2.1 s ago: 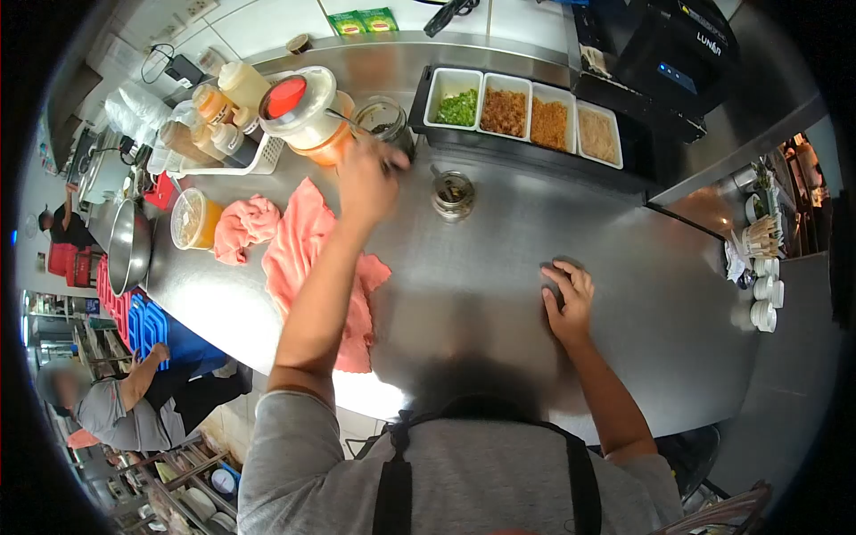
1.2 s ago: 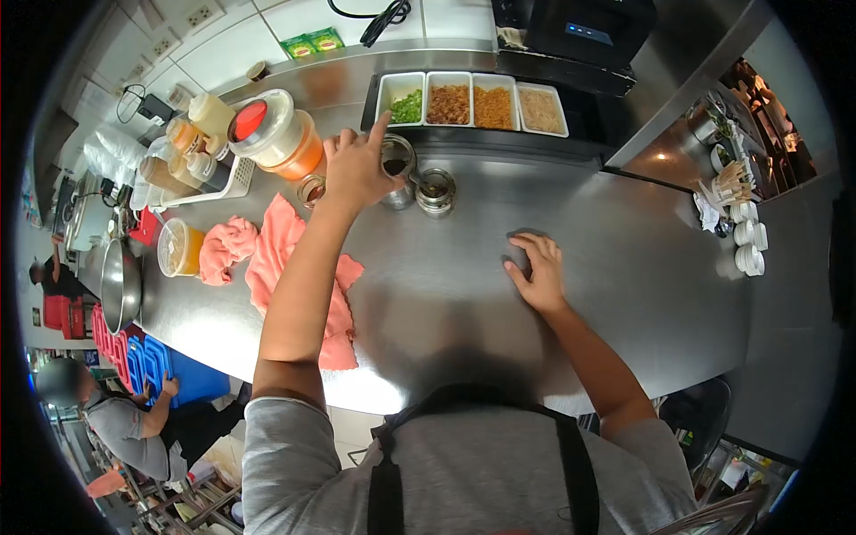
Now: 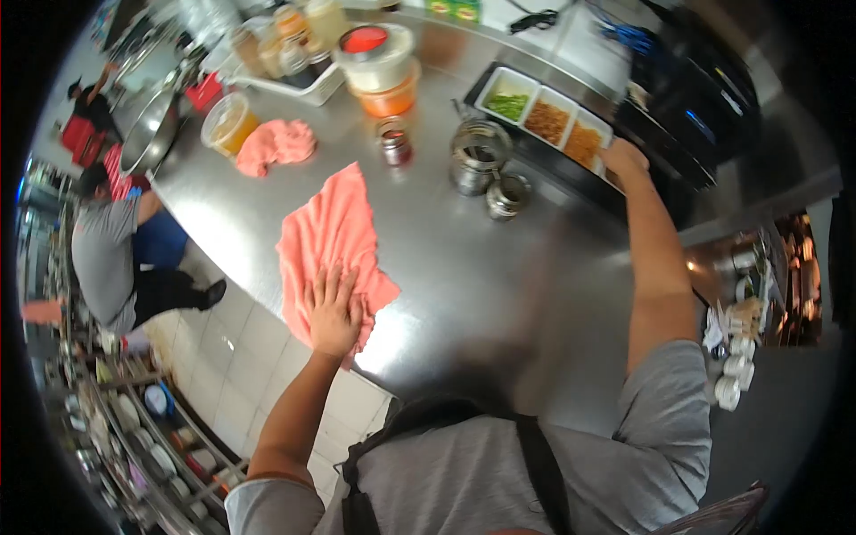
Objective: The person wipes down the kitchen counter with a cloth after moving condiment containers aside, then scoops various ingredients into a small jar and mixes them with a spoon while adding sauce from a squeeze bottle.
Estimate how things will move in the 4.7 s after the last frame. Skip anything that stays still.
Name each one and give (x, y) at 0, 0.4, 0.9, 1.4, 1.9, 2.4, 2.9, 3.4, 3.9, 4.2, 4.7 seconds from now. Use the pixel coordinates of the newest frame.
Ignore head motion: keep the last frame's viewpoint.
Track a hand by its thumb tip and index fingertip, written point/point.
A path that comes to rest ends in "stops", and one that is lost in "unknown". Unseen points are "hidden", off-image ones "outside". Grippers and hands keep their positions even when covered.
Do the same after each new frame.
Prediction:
large pink cloth: (333, 261) (327, 267) (327, 264) (331, 259) (337, 263) (335, 259) (330, 257) (322, 261) (315, 262) (315, 266) (311, 268)
white tub of chopped green onions: (507, 96) (507, 96) (507, 96) (507, 96) (507, 96) (507, 96) (507, 96) (513, 95) (523, 99) (529, 92) (588, 206)
white tub of brown chunks: (547, 118) (547, 118) (547, 118) (547, 118) (547, 118) (547, 118) (547, 118) (556, 118) (562, 124) (566, 122) (632, 209)
white tub of golden fried garlic: (584, 140) (590, 140) (592, 140) (606, 163) (639, 299) (660, 334) hidden hidden hidden hidden hidden
white tub of pale minced garlic: (611, 163) (622, 172) (623, 171) (643, 186) (663, 313) (669, 363) hidden hidden hidden hidden hidden
right hand: (595, 147)/(609, 147) (601, 147)/(615, 150) (602, 147)/(615, 150) (622, 166)/(635, 172) (651, 305)/(658, 311) (680, 315)/(688, 324) (521, 101)/(541, 102) (523, 102)/(538, 106) (532, 103)/(549, 106) (542, 98)/(557, 109) (609, 217)/(612, 223)

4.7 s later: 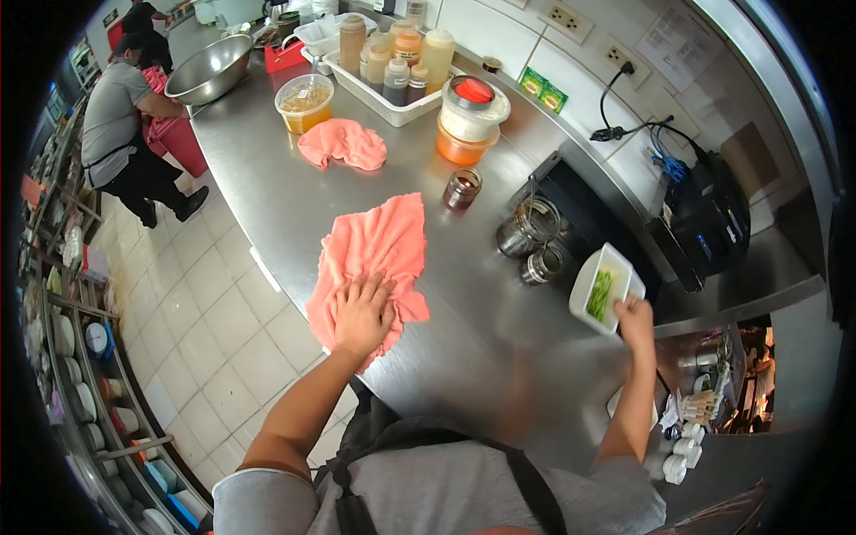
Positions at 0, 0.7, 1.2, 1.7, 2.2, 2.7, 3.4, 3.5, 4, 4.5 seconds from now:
large pink cloth: (369, 272) (373, 274) (351, 223) (363, 211) stops
large glass jar of dark sauce: (528, 226) (528, 226) (528, 226) (528, 226) (528, 226) (528, 226) (479, 176) stops
small glass jar of dark mixture: (542, 265) (542, 265) (542, 265) (542, 265) (542, 265) (541, 256) (484, 209) (479, 201) (478, 213) (478, 213)
white tub of chopped green onions: (601, 288) (590, 378) stops
white tub of brown chunks: (633, 297) (612, 402) stops
long black condiment tray: (595, 227) (595, 227) (595, 227) (595, 227) (595, 227) (595, 227) (595, 227) (595, 227) (594, 247) (583, 268)
left hand: (388, 302)/(391, 280) (389, 299)/(391, 278) (375, 225)/(373, 205) (444, 133)/(434, 127) (455, 135)/(453, 118) (545, 270)/(554, 258) (495, 221)/(495, 207) (494, 217)/(494, 203) (569, 237)/(562, 227) (567, 285)/(555, 272)
right hand: (615, 299)/(614, 305) (620, 392)/(622, 403) (510, 382)/(513, 385) (525, 369)/(526, 375) stops

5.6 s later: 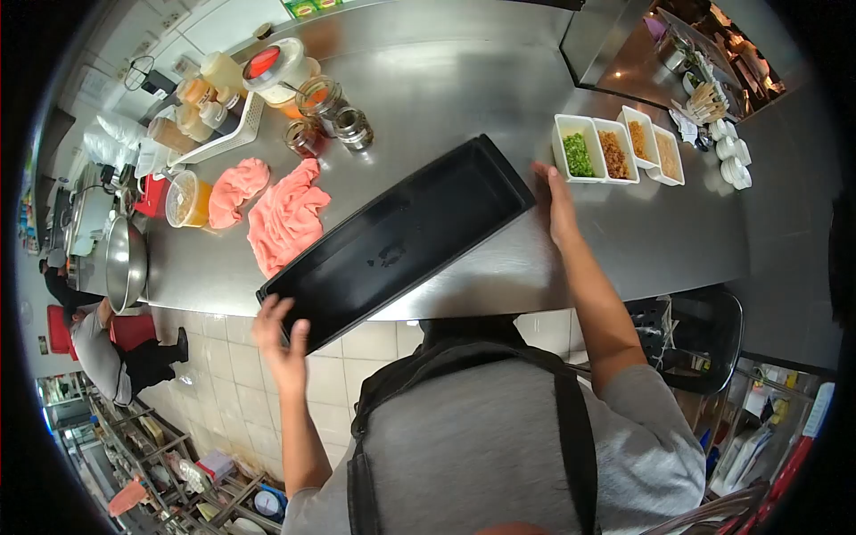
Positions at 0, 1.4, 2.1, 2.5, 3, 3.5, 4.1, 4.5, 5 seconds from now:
large pink cloth: (286, 218) (369, 237) (393, 108) (494, 68) (400, 87) (431, 25) (363, 19) (512, 33) (374, 16)
long black condiment tray: (395, 245) (646, 306) (706, 282) (713, 264) (711, 235) stops
left hand: (305, 319)/(286, 298) (415, 252)/(409, 213) (420, 69)/(390, 60) (550, 61)/(526, 40) (409, 60)/(415, 56) (508, 13)/(489, 1) (382, 27)/outside (560, 18)/(554, 1) (401, 8)/outside
right hand: (552, 165)/(538, 156) (704, 366)/(700, 361) (720, 367)/(726, 359) (734, 339)/(727, 341) (720, 302)/(711, 304) (690, 280)/(680, 284) (691, 297)/(680, 305) stops

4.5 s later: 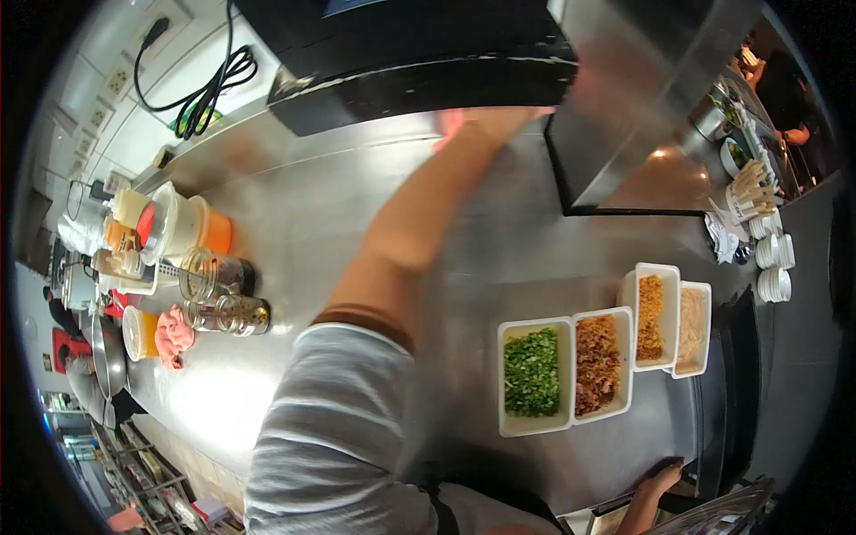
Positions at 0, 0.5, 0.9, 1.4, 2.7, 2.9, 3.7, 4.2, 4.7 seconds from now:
large pink cloth: (461, 123) (259, 130) (449, 138) (380, 209) (504, 184) (502, 199) (353, 399) (368, 344) (394, 462)
left hand: (543, 85)/(533, 51) (290, 112)/(262, 96) (499, 97)/(483, 106) (314, 204)/(324, 203) (561, 185)/(545, 153) (555, 209)/(551, 171) (386, 423)/(385, 387) (411, 340)/(399, 297) (426, 476)/(418, 443)
right hand: (687, 453)/(675, 453) (688, 452)/(678, 450) (685, 451)/(675, 448) (685, 447)/(676, 448) (685, 452)/(677, 446) (679, 449)/(676, 450) (672, 443)/(672, 441) (668, 444)/(669, 441) (663, 445)/(663, 441)

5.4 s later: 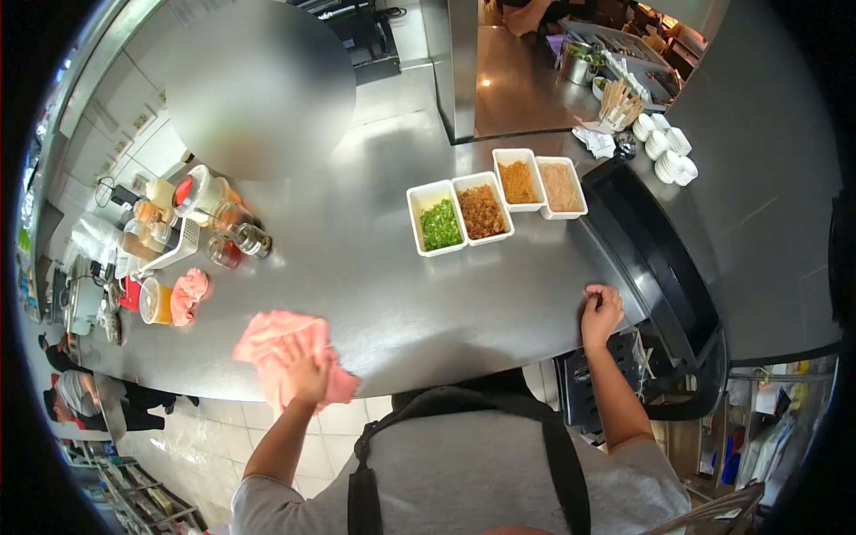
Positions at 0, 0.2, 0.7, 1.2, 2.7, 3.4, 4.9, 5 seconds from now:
large pink cloth: (294, 358) (350, 322) (393, 257) (423, 203) (397, 316) (228, 358) (205, 358) (206, 355)
white tub of chopped green onions: (436, 218) (436, 218) (437, 209) (471, 157) stops
white tub of brown chunks: (481, 209) (481, 209) (481, 197) (510, 152) stops
white tub of golden fried garlic: (518, 179) (518, 179) (517, 176) (541, 141) stops
white tub of pale minced garlic: (560, 187) (560, 187) (560, 181) (578, 150) stops
long black condiment tray: (650, 257) (650, 257) (650, 257) (650, 257) (658, 253) (637, 334) (425, 282) (403, 285)
left hand: (328, 351)/(305, 329) (402, 318)/(370, 283) (458, 246)/(419, 205) (487, 192)/(456, 156) (414, 303)/(416, 279) (234, 323)/(218, 323) (216, 324)/(193, 318) (224, 314)/(201, 299)
right hand: (591, 296)/(590, 288) (562, 287)/(577, 264) (495, 232)/(558, 189) (524, 186)/(576, 153) (670, 350)/(662, 340) (609, 422)/(612, 410) (548, 389)/(553, 376) (525, 423)/(556, 416)

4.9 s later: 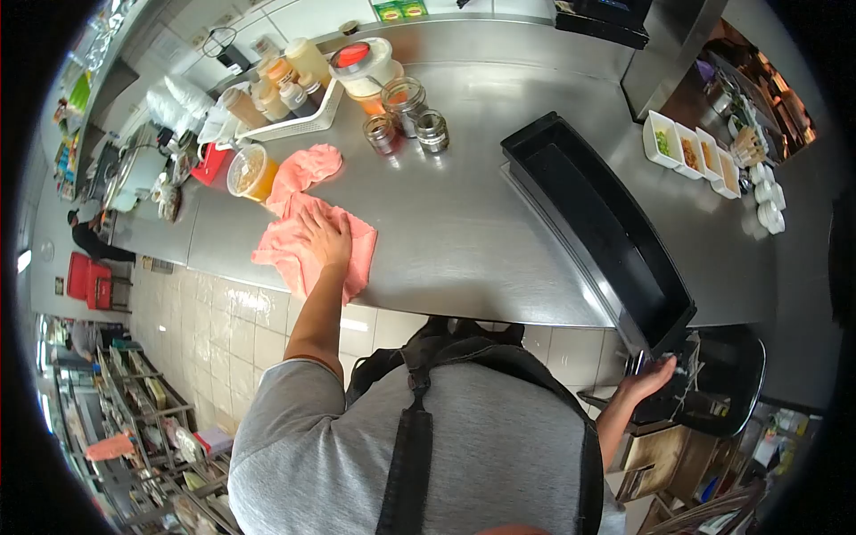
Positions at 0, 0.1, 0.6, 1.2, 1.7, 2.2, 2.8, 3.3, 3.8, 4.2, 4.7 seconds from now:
small glass jar of dark mixture: (431, 131) (431, 131) (435, 131) (454, 234) (462, 237) (455, 240) (455, 242) (453, 242) (449, 241) stops
left hand: (341, 211)/(312, 198) (364, 201)/(339, 176) (453, 138)/(418, 125) (445, 239)/(448, 210) (444, 252)/(454, 245) (435, 239)/(441, 236) (442, 236)/(448, 235) (437, 232)/(440, 228) (445, 227)/(444, 223) (446, 223)/(442, 217) (449, 209)/(442, 219)
right hand: (671, 354)/(670, 346) (672, 372)/(685, 374) (511, 277)/(514, 267) (440, 246)/(471, 212) (446, 243)/(474, 221) (443, 244)/(467, 224) (441, 246)/(468, 219) (443, 249)/(465, 216) (443, 250)/(465, 212) (443, 254)/(462, 215) (441, 255)/(459, 220)

